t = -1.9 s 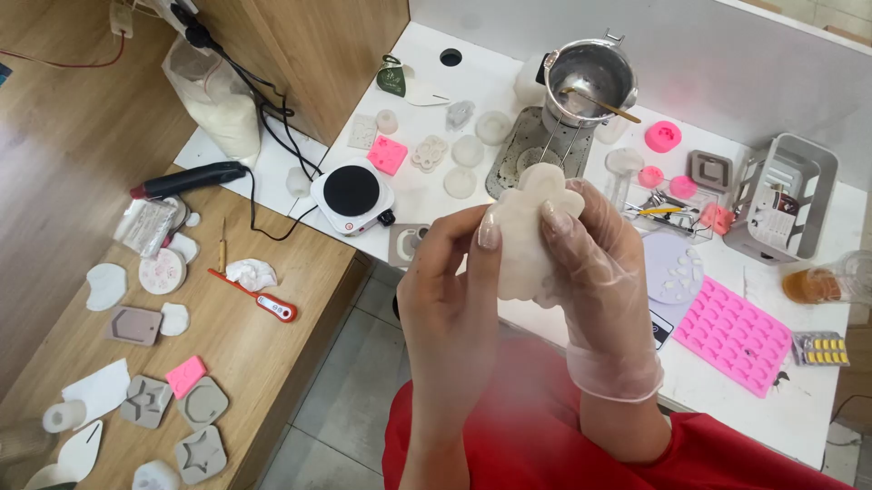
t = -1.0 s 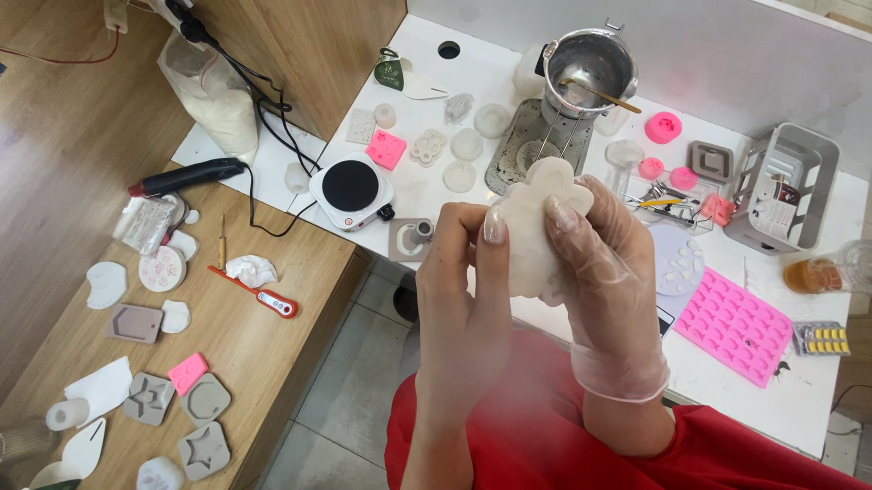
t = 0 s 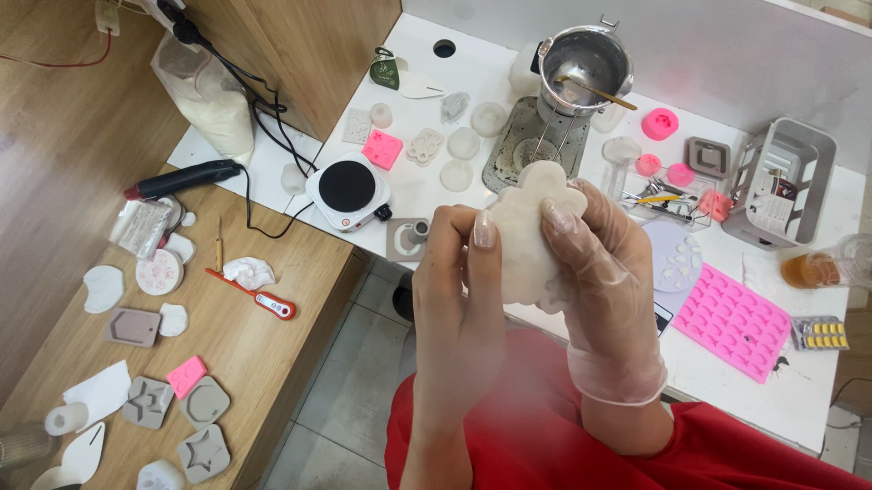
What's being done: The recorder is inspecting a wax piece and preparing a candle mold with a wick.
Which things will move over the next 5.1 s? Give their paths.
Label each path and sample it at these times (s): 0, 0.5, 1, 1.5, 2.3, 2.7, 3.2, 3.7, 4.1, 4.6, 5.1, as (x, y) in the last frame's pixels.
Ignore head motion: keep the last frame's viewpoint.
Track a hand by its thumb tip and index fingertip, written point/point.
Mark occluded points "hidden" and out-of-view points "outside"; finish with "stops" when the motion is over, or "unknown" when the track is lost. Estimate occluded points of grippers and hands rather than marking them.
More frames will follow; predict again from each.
white scalloped wax piece: (530, 237) (529, 235) (530, 235) (530, 235) (501, 240) (512, 251) (508, 268) (506, 271) (506, 270) (506, 270) (502, 255)
left hand: (484, 227)/(499, 248) (484, 226)/(499, 244) (480, 223)/(498, 246) (482, 223)/(497, 244) (464, 222)/(457, 198) (494, 223)/(487, 218) (493, 235)/(486, 248) (481, 230)/(479, 235) (480, 230)/(479, 234) (477, 231)/(477, 235) (485, 226)/(473, 222)
right hand: (555, 216)/(535, 210) (557, 215)/(536, 206) (559, 214)/(534, 208) (561, 213)/(540, 211) (537, 206)/(502, 229) (538, 206)/(519, 221) (520, 215)/(512, 240) (516, 217)/(506, 238) (519, 216)/(504, 231) (518, 213)/(501, 231) (523, 205)/(500, 220)

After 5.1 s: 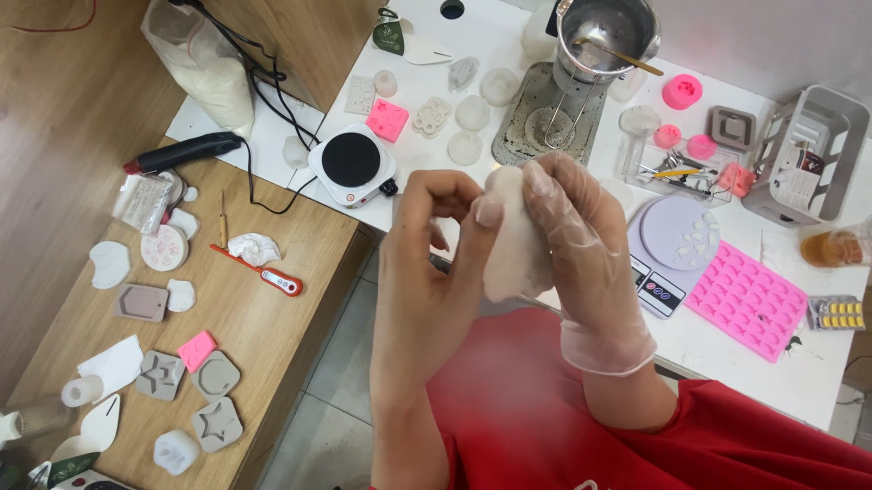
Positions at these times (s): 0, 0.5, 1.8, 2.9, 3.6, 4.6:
white scalloped wax piece: (515, 238) (478, 223) (482, 256) (485, 257) (484, 257) (440, 220)
left hand: (497, 208)/(485, 203) (481, 214)/(471, 211) (483, 221)/(473, 213) (484, 218)/(481, 216) (483, 221)/(476, 215) (460, 239)/(460, 238)
right hand: (539, 183)/(513, 198) (532, 174)/(505, 195) (509, 195)/(503, 227) (516, 200)/(513, 236) (518, 198)/(519, 237) (476, 207)/(475, 264)

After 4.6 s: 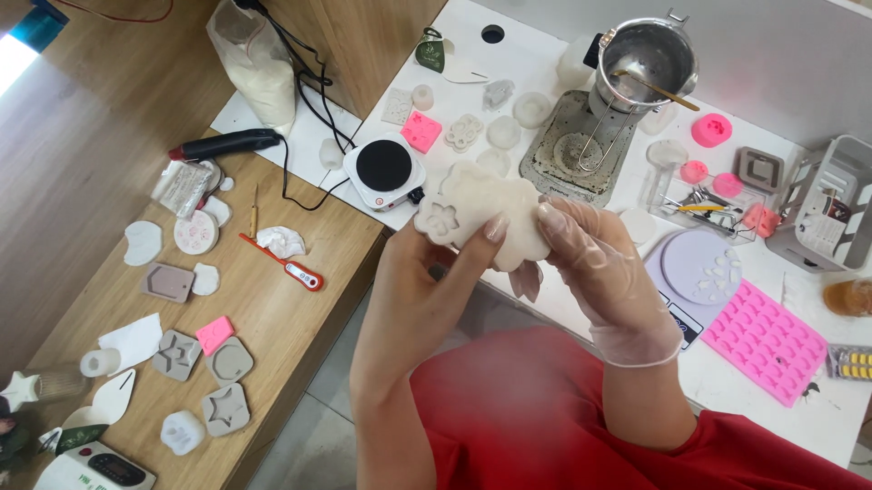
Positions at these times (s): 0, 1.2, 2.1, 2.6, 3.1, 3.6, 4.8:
left hand: (505, 233)/(500, 234) (512, 235)/(517, 244) (511, 242)/(513, 260) (511, 227)/(506, 236) (511, 232)/(517, 229) (509, 229)/(518, 231) (525, 239)/(533, 243)
right hand: (518, 205)/(511, 260) (535, 213)/(532, 235) (537, 226)/(534, 240) (540, 224)/(525, 228) (541, 222)/(524, 221) (548, 217)/(531, 223) (552, 224)/(533, 225)

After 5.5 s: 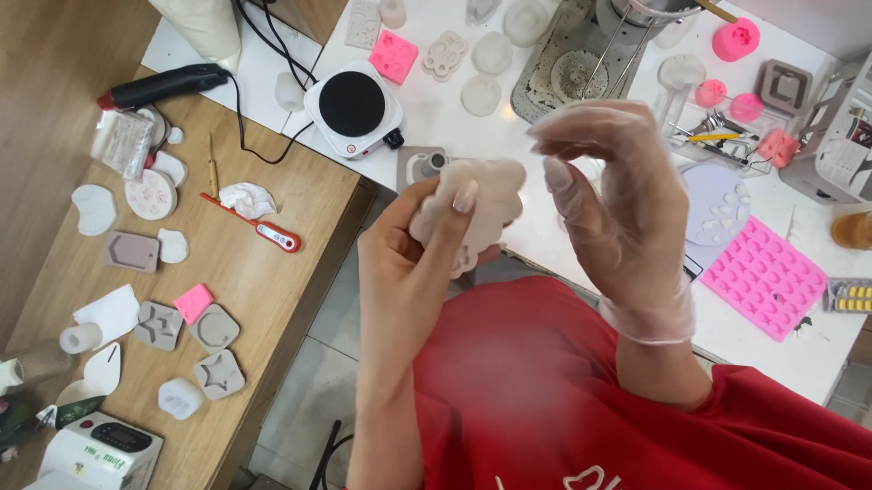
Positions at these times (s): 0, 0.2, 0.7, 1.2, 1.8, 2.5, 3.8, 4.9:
white scalloped wax piece: (471, 211) (464, 216) (469, 227) (472, 226) (478, 228) stops
left hand: (465, 200)/(472, 181) (452, 213)/(457, 191) (477, 233)/(471, 211) (491, 240)/(481, 225) (501, 243)/(488, 215) (504, 244)/(492, 210) stops
right hand: (543, 166)/(547, 130) (520, 216)/(544, 173) (506, 239)/(516, 186) (508, 225)/(523, 178) (514, 228)/(530, 180) (522, 218)/(530, 179) (517, 215)/(529, 169) (522, 214)/(530, 177)

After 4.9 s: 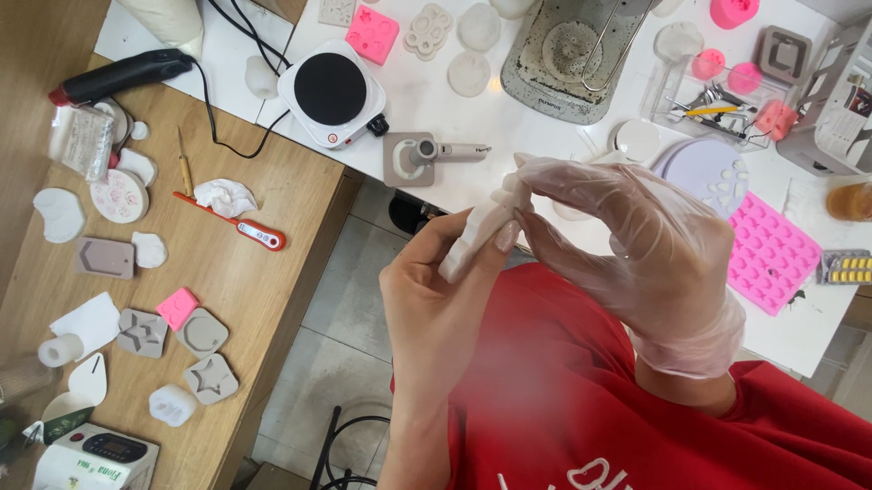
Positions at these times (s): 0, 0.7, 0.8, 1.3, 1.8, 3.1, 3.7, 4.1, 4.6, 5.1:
white scalloped wax piece: (482, 226) (483, 224) (483, 224) (484, 224) (481, 223) (508, 245) (525, 264) (527, 261) (527, 261) (492, 185)
left hand: (507, 241)/(495, 210) (506, 243)/(495, 209) (506, 244)/(494, 209) (506, 244)/(492, 212) (503, 242)/(492, 212) (478, 220)/(484, 222) (487, 227)/(502, 232) (491, 224)/(506, 233) (489, 225)/(505, 231) (506, 235)/(471, 188)
right hand: (525, 213)/(536, 175) (526, 214)/(537, 168) (526, 212)/(535, 169) (526, 212)/(540, 175) (522, 213)/(537, 173) (520, 196)/(505, 207) (533, 201)/(517, 221) (535, 198)/(519, 216) (535, 197)/(518, 213) (548, 174)/(534, 166)

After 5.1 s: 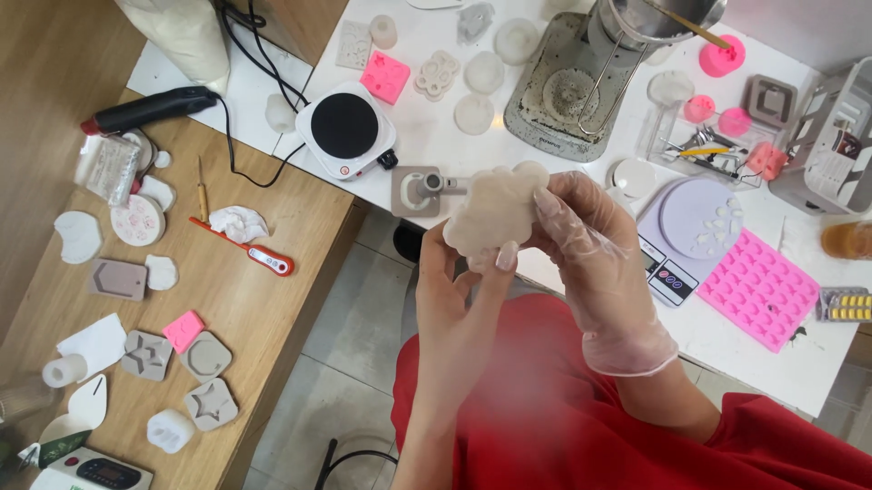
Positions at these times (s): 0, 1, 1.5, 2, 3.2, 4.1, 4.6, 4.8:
white scalloped wax piece: (496, 212) (478, 230) (466, 285) (470, 270) (475, 256) stops
left hand: (507, 256)/(476, 215) (491, 263)/(481, 228) (446, 257)/(471, 257) (449, 250)/(460, 252) (469, 231)/(469, 248) (469, 229)/(468, 245) stops
right hand: (545, 204)/(533, 197) (525, 221)/(515, 217) (494, 257)/(485, 251) (502, 237)/(483, 215) (493, 218)/(492, 225) (487, 223)/(488, 239) (487, 210)/(491, 247) (486, 210)/(477, 244)

